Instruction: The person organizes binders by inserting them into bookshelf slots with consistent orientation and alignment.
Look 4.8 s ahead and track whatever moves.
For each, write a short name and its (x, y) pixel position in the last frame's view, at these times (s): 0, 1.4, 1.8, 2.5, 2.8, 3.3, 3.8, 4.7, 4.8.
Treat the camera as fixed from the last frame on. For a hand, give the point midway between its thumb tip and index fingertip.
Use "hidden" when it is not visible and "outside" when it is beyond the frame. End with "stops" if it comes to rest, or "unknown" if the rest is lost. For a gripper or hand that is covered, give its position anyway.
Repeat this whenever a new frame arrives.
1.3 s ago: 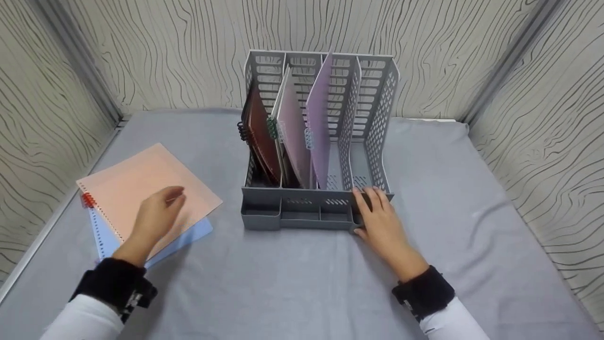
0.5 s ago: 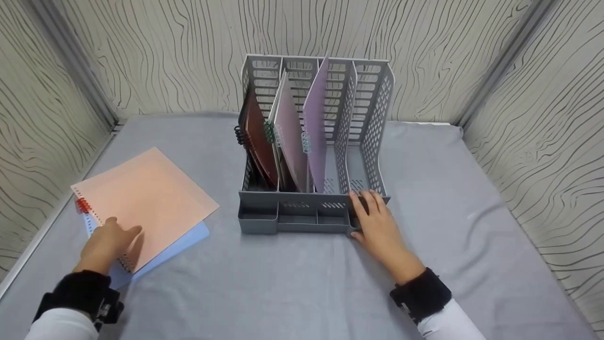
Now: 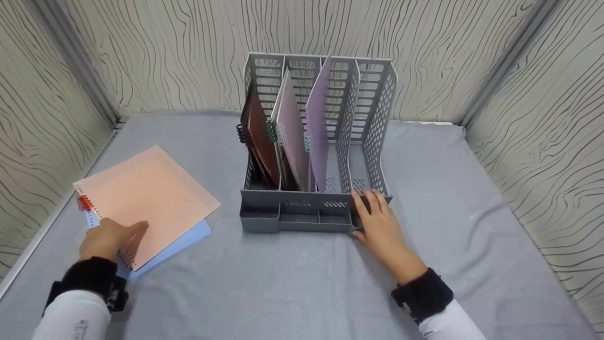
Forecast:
peach binder with red rings: (146, 204) (145, 204) (146, 203) (140, 209) (138, 208) (128, 194) (109, 178) (112, 142) (114, 138)
left hand: (137, 235) (130, 238) (124, 240) (131, 239) (129, 238) (127, 233) (121, 223) (130, 208) (133, 208)

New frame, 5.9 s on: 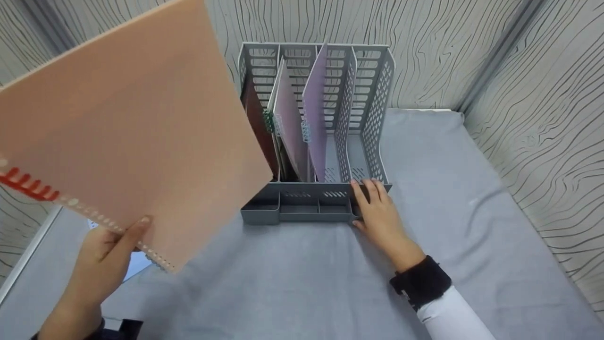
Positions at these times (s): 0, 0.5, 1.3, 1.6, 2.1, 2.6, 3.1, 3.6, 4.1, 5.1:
peach binder with red rings: (140, 132) (203, 140) (272, 143) (292, 135) (299, 125) (305, 120) (312, 117) (325, 110) (334, 103) (345, 94)
left hand: (158, 222) (207, 220) (250, 210) (267, 197) (279, 182) (287, 173) (299, 165) (315, 148) (331, 136) (340, 135)

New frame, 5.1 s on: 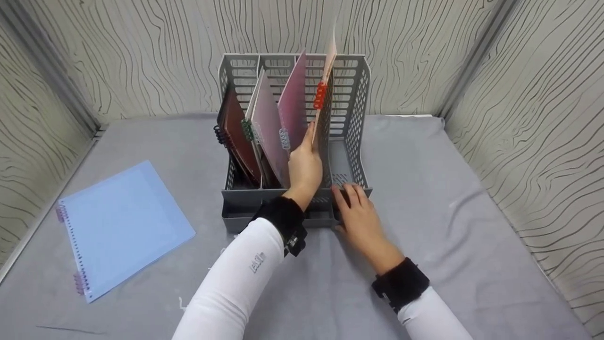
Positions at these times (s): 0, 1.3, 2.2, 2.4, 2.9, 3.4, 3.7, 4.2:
peach binder with red rings: (324, 102) (318, 113) (303, 124) stops
left hand: (321, 142) (321, 169) (318, 176) (315, 176) (308, 177) (282, 185) (254, 189) (185, 198)

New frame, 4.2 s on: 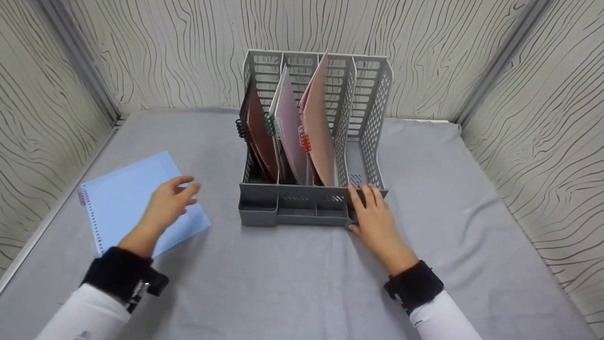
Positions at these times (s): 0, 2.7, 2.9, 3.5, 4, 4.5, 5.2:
blue binder with purple rings: (140, 210) (135, 196) (132, 184) (140, 168) (149, 149) (188, 151) (255, 123)
left hand: (204, 189) (118, 229) (121, 222) unknown

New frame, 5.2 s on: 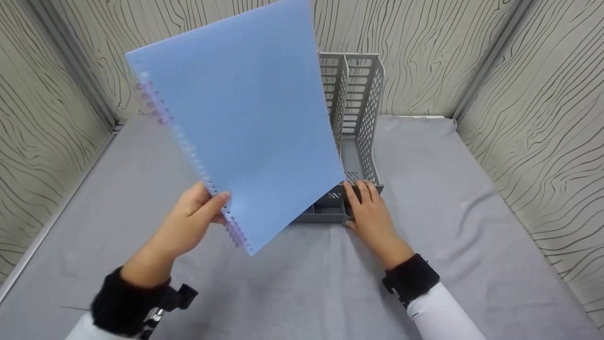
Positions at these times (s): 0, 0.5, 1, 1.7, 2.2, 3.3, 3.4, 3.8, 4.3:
blue binder with purple rings: (247, 121) (299, 108) (333, 98) (357, 90) (361, 99) (364, 116) (363, 116) (358, 119) (360, 120)
left hand: (241, 194) (289, 176) (322, 159) (346, 136) (355, 137) (357, 152) (357, 153) stops

